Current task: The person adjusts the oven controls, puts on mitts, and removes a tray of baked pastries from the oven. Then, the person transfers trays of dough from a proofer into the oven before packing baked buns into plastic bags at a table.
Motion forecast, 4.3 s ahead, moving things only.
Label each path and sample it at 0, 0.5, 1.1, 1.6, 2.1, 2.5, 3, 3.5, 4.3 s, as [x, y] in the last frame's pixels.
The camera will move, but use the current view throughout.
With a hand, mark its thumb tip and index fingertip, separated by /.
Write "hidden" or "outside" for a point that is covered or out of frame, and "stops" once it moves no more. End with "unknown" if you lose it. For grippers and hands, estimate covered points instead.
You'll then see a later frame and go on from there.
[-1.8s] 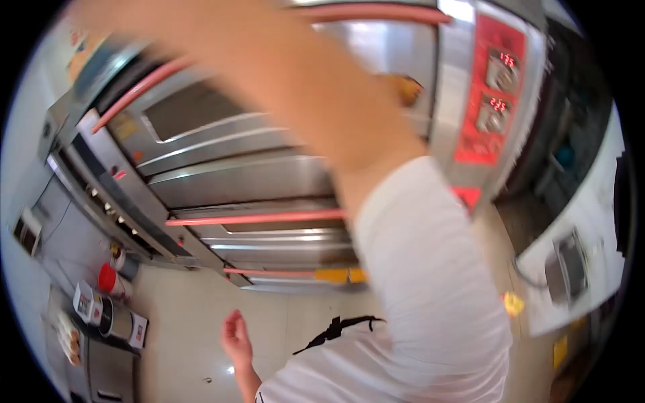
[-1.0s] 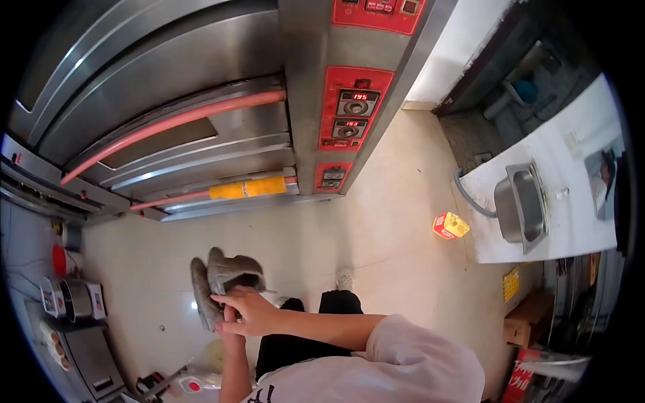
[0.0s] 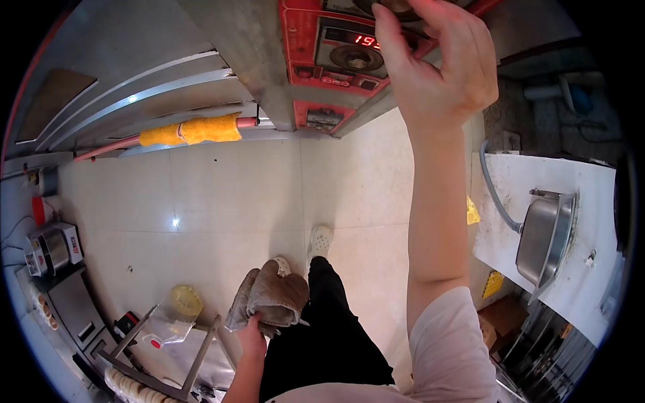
right hand: [396, 7]/outside [397, 5]/outside [398, 5]/outside [394, 3]/outside [398, 6]/outside [398, 7]/outside [401, 10]/outside [380, 60]/[391, 54] [361, 71]/[364, 64]

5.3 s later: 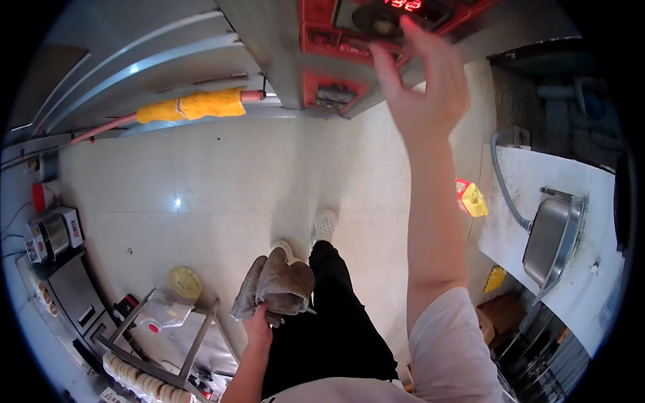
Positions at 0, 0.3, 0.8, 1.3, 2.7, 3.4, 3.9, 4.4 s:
gray quilted oven mitt: [286, 285] [256, 279] hidden hidden [64, 203] [60, 275] [11, 219] hidden
gray quilted oven mitt: [248, 290] [209, 321] hidden hidden hidden [124, 1] [11, 224] [44, 273]
steel oven door with red handle: [63, 73] [63, 73] [63, 73] [63, 73] [71, 136] [85, 140] stops
left hand: [267, 304]/[255, 287] [240, 311]/[231, 293] outside unknown
right hand: [384, 50]/[399, 32] [252, 367]/[240, 358] unknown

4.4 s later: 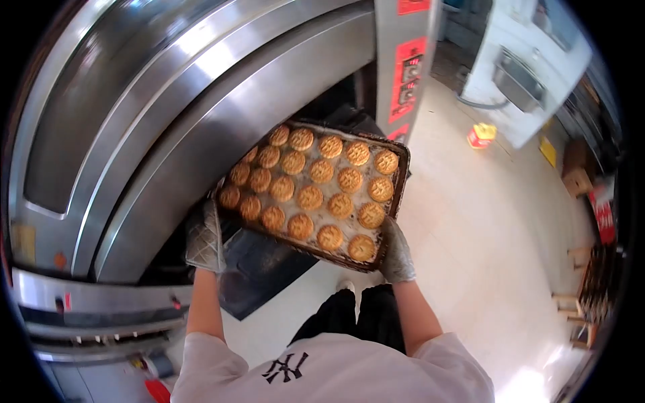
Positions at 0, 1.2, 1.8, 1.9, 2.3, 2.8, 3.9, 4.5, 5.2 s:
gray quilted oven mitt: [205, 238] [232, 116] [248, 102] [248, 103] [250, 99] [213, 119] [150, 151] [126, 132] [74, 103]
gray quilted oven mitt: [396, 252] [284, 245] [237, 233] [244, 237] [249, 239] [274, 234] [148, 142] [124, 131] [74, 101]
baking tray of golden pastries: [310, 191] [277, 158] [252, 151] [254, 151] [256, 152] [242, 143] hidden hidden hidden
left hand: [216, 216]/[207, 196] [240, 102]/[257, 112] [252, 92]/[266, 98] [252, 94]/[265, 99] [252, 93]/[267, 93] [212, 107]/[222, 110] [147, 144]/[149, 138] [122, 129]/[124, 127] [118, 149]/[119, 150]
right hand: [376, 236]/[384, 215] [288, 222]/[306, 231] [241, 225]/[259, 234] [246, 227]/[265, 236] [253, 227]/[273, 234] [273, 217]/[293, 216] [146, 146]/[148, 145] [125, 128]/[125, 129] [77, 106]/[76, 103]

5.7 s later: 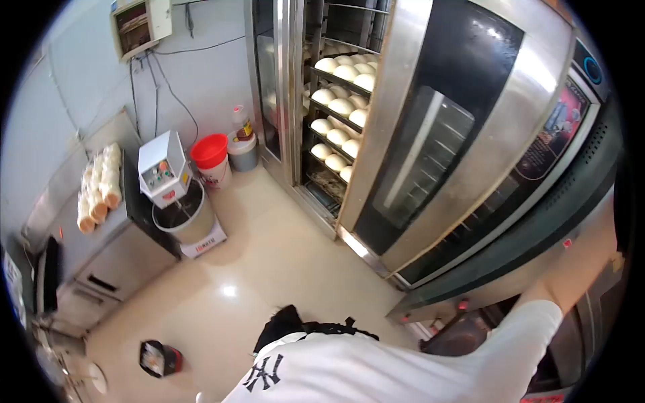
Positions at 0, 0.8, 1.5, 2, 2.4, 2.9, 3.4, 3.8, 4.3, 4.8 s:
black tray of dough balls: [351, 71] [341, 53] [331, 53] [336, 56] [358, 78] [457, 173] [523, 249] [514, 282] [514, 268] hidden
left hand: [230, 351]/[234, 353] [250, 143]/[254, 146] [314, 58]/[326, 70] [325, 52]/[336, 58] [342, 67]/[354, 75] [460, 150]/[465, 164] [516, 210]/[518, 225] [497, 235]/[497, 252] [483, 217]/[481, 231] [424, 184]/[426, 194]

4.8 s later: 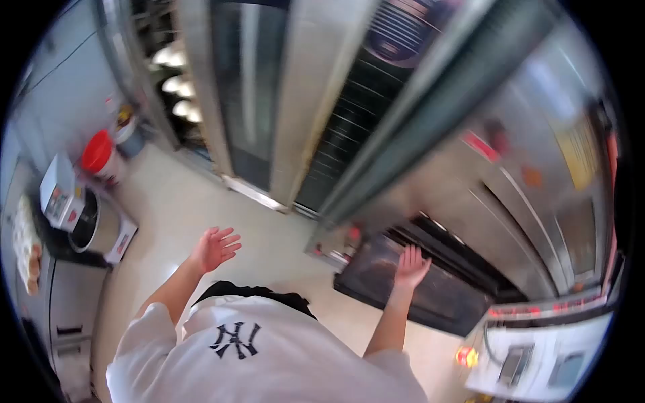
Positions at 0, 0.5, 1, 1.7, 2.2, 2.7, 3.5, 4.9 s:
black tray of dough balls: [169, 56] [169, 56] [180, 38] [184, 24] [193, 19] outside outside [378, 21]
left hand: [216, 227]/[232, 229] [99, 204]/[111, 198] [79, 159]/[88, 155] [166, 31]/[173, 36] [183, 19]/[190, 24] outside/[197, 4] outside outside/[349, 14]
right hand: [429, 258]/[415, 248] [170, 158]/[170, 161] [180, 63]/[185, 68] [170, 66]/[175, 66] [175, 60]/[184, 60] [197, 19]/[203, 25] outside [345, 105]/[342, 99]

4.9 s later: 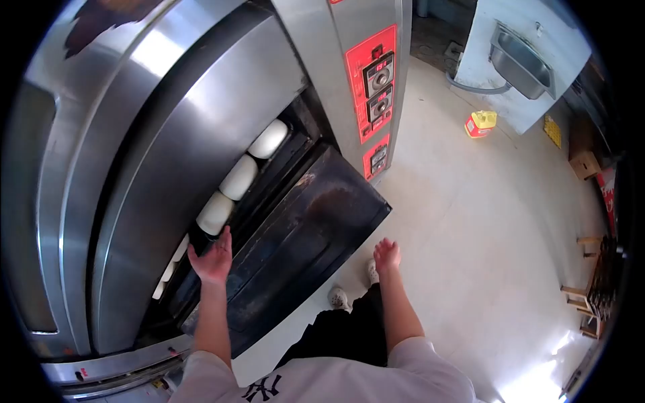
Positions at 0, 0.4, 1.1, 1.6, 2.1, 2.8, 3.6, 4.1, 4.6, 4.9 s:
steel oven door with red handle: [292, 247] [299, 246] [237, 258] outside stops
black tray of dough balls: [237, 178] [249, 163] hidden hidden hidden hidden hidden hidden hidden hidden
steel proofer door with glass window: [401, 368] [401, 368] [401, 368] [401, 368] [401, 368] [401, 368] outside outside outside hidden
left hand: [188, 242]/[223, 229] [269, 269]/[301, 267] [225, 397]/[229, 358] [327, 373]/[320, 371] [373, 389]/[370, 387] outside outside outside outside outside
right hand: [394, 239]/[381, 238] [360, 232]/[344, 233] [278, 163]/[268, 177] [405, 238]/[409, 240] [388, 283]/[388, 277] [157, 394]/[162, 393] outside outside outside outside

